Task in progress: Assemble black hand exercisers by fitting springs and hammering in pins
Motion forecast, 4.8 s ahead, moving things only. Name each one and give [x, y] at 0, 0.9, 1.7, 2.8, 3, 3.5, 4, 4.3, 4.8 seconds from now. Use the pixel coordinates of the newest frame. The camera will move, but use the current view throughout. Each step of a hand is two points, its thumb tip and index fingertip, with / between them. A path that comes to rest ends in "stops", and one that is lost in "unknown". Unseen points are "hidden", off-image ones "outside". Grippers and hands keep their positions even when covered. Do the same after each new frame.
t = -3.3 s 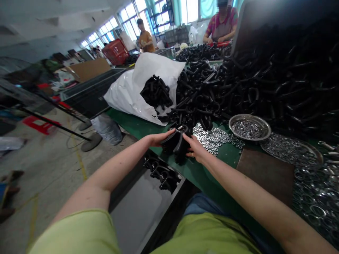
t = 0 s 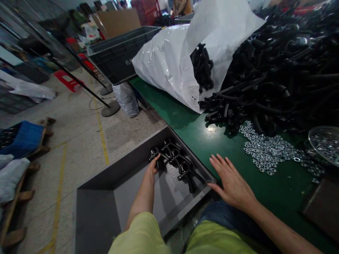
black exerciser handle with slotted head: hidden hidden hidden [295, 168] [294, 166] [286, 165] outside outside outside
right hand: [211, 183]/[210, 160] [278, 215]/[266, 194] unknown

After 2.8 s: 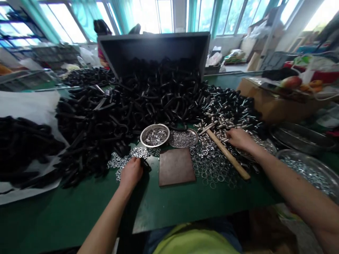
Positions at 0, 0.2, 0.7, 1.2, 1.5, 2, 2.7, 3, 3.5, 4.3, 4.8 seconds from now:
black exerciser handle with slotted head: [143, 164] [142, 164] [141, 166] [145, 169] [159, 181] [164, 186] [177, 196] [171, 196] [183, 194] [171, 182] [167, 183]
small steel spring: hidden hidden [221, 130] [200, 145] [170, 178] [176, 171] [182, 174] [175, 173] [186, 171] [175, 166] [159, 166]
left hand: [139, 166]/[142, 165] [139, 166]/[139, 164] [137, 168]/[140, 161] [155, 166]/[154, 162] [172, 179]/[171, 175] [173, 181]/[173, 178] [189, 191]/[185, 190] [177, 181]/[180, 182] [180, 174]/[191, 187] [168, 168]/[179, 176] [162, 166]/[164, 172]
right hand: [231, 138]/[229, 139] [232, 137]/[229, 136] [224, 132]/[220, 131] [202, 145]/[201, 142] [173, 182]/[173, 179] [175, 173]/[174, 166] [183, 175]/[179, 172] [213, 187]/[214, 189] [186, 179]/[186, 180] [212, 114]/[214, 112] [198, 140]/[195, 136]

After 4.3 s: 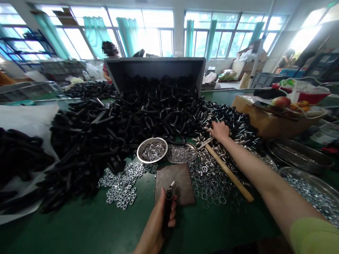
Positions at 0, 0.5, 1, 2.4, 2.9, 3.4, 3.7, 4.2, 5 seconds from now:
black exerciser handle with slotted head: [168, 206] [163, 208] [161, 208] [164, 192] [167, 192] [167, 192] [168, 194] [160, 191] [161, 191]
small steel spring: [173, 186] [156, 186] [153, 189] [168, 180] [171, 180] [169, 179] [168, 178] [166, 178] [163, 175]
adjusting screw with black knob: hidden [189, 157] [165, 196] hidden hidden hidden hidden hidden hidden
left hand: [165, 189]/[177, 198] [158, 186]/[161, 194] [161, 192]/[163, 197] [173, 199]/[164, 186] [175, 202]/[166, 185] [174, 201]/[167, 187] [174, 201]/[166, 187] [170, 195]/[160, 187] [168, 190]/[158, 186]
right hand: [210, 129]/[211, 127] [197, 157]/[194, 153] [169, 193]/[165, 195] [161, 155]/[160, 157] [157, 150]/[155, 148] [165, 181]/[167, 184] [166, 186]/[165, 186] [205, 164]/[203, 160] [164, 183]/[168, 200]

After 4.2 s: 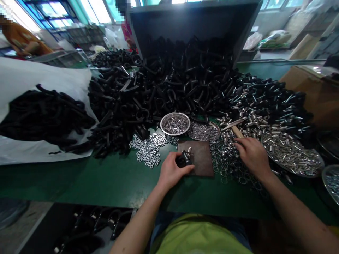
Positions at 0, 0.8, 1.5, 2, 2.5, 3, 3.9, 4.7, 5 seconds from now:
wooden-handled hammer: [241, 138] [241, 138] [241, 138] [241, 138] [241, 138] [241, 138] [241, 138] [213, 151] [225, 151]
black exerciser handle with slotted head: [183, 160] [184, 160] [181, 158] [180, 163] [184, 166] [184, 164] [190, 162] stops
small steel spring: [189, 150] [187, 148] [188, 149] [181, 146] [187, 147] [188, 145] [194, 153] stops
left hand: [192, 166]/[183, 157] [192, 161]/[181, 156] [190, 161]/[180, 148] [175, 148]/[183, 151] [175, 149]/[187, 153] [178, 149]/[188, 152] [196, 169]/[190, 154] [195, 169]/[187, 158] [195, 169]/[187, 157]
right hand: [232, 145]/[230, 141] [189, 154]/[191, 169] [207, 130]/[205, 132] [206, 128]/[204, 127] [191, 152]/[190, 154] [194, 152]/[192, 156] [205, 154]/[199, 150] [220, 155]/[211, 141] [219, 163]/[210, 147]

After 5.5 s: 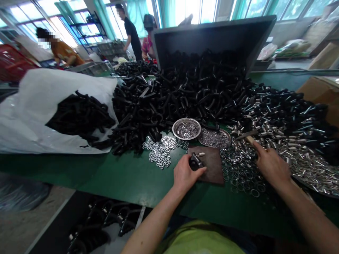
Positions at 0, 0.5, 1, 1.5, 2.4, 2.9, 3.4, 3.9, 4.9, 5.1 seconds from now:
wooden-handled hammer: [257, 148] [264, 166] stops
black exerciser handle with slotted head: [195, 162] [213, 168] [219, 176] [213, 185] [210, 184] [207, 193] [206, 182] stops
black hooked exerciser handle: hidden hidden [140, 127] [189, 161] [195, 173] [196, 181] [192, 173] [192, 173] [196, 165] [197, 163]
small steel spring: [201, 155] [204, 155] [207, 156] [210, 157] [207, 169] [208, 175] [204, 163] stops
left hand: [204, 168]/[193, 158] [187, 148]/[188, 143] [149, 124]/[147, 125] [205, 173]/[196, 168] [211, 186]/[201, 157] [210, 194]/[201, 166] [191, 143]/[191, 140] [184, 133]/[182, 132] [199, 166]/[198, 167] [200, 169]/[201, 170]
right hand: [258, 152]/[254, 139] [210, 157]/[207, 153] [212, 161]/[211, 162] [215, 162]/[210, 165] [211, 170]/[206, 175] [203, 175]/[204, 178] [203, 146]/[204, 148] [191, 129]/[191, 130] [200, 153]/[203, 155] [199, 157]/[201, 158]

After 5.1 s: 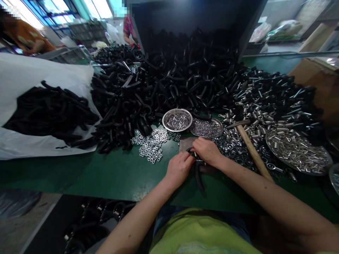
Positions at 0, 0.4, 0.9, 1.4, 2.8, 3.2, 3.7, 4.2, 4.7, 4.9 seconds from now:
wooden-handled hammer: [252, 150] [248, 141] [218, 144] [208, 166] [251, 145] [251, 145] [251, 145] [251, 145] [251, 145] [248, 144]
black exerciser handle with slotted head: [199, 174] [199, 173] [198, 173] [198, 174] [188, 164] [188, 164] [188, 164] [188, 164] [185, 168] [185, 168]
black hooked exerciser handle: [189, 155] [188, 156] [188, 157] [188, 158] [201, 165] stops
left hand: [192, 160]/[193, 162] [188, 169]/[195, 159] [186, 169]/[194, 158] [187, 168]/[187, 158] [198, 142]/[200, 138] [199, 128]/[199, 130] [196, 129]/[198, 128] [198, 129]/[198, 129] [197, 152]/[196, 152] [197, 157]/[197, 158]
right hand: [191, 149]/[193, 150] [238, 138]/[242, 133] [221, 147]/[217, 137] [212, 169]/[205, 157] [202, 129]/[202, 127] [205, 124]/[205, 125] [203, 142]/[202, 143] [201, 147]/[200, 148] [223, 142]/[223, 138] [243, 147]/[247, 138]

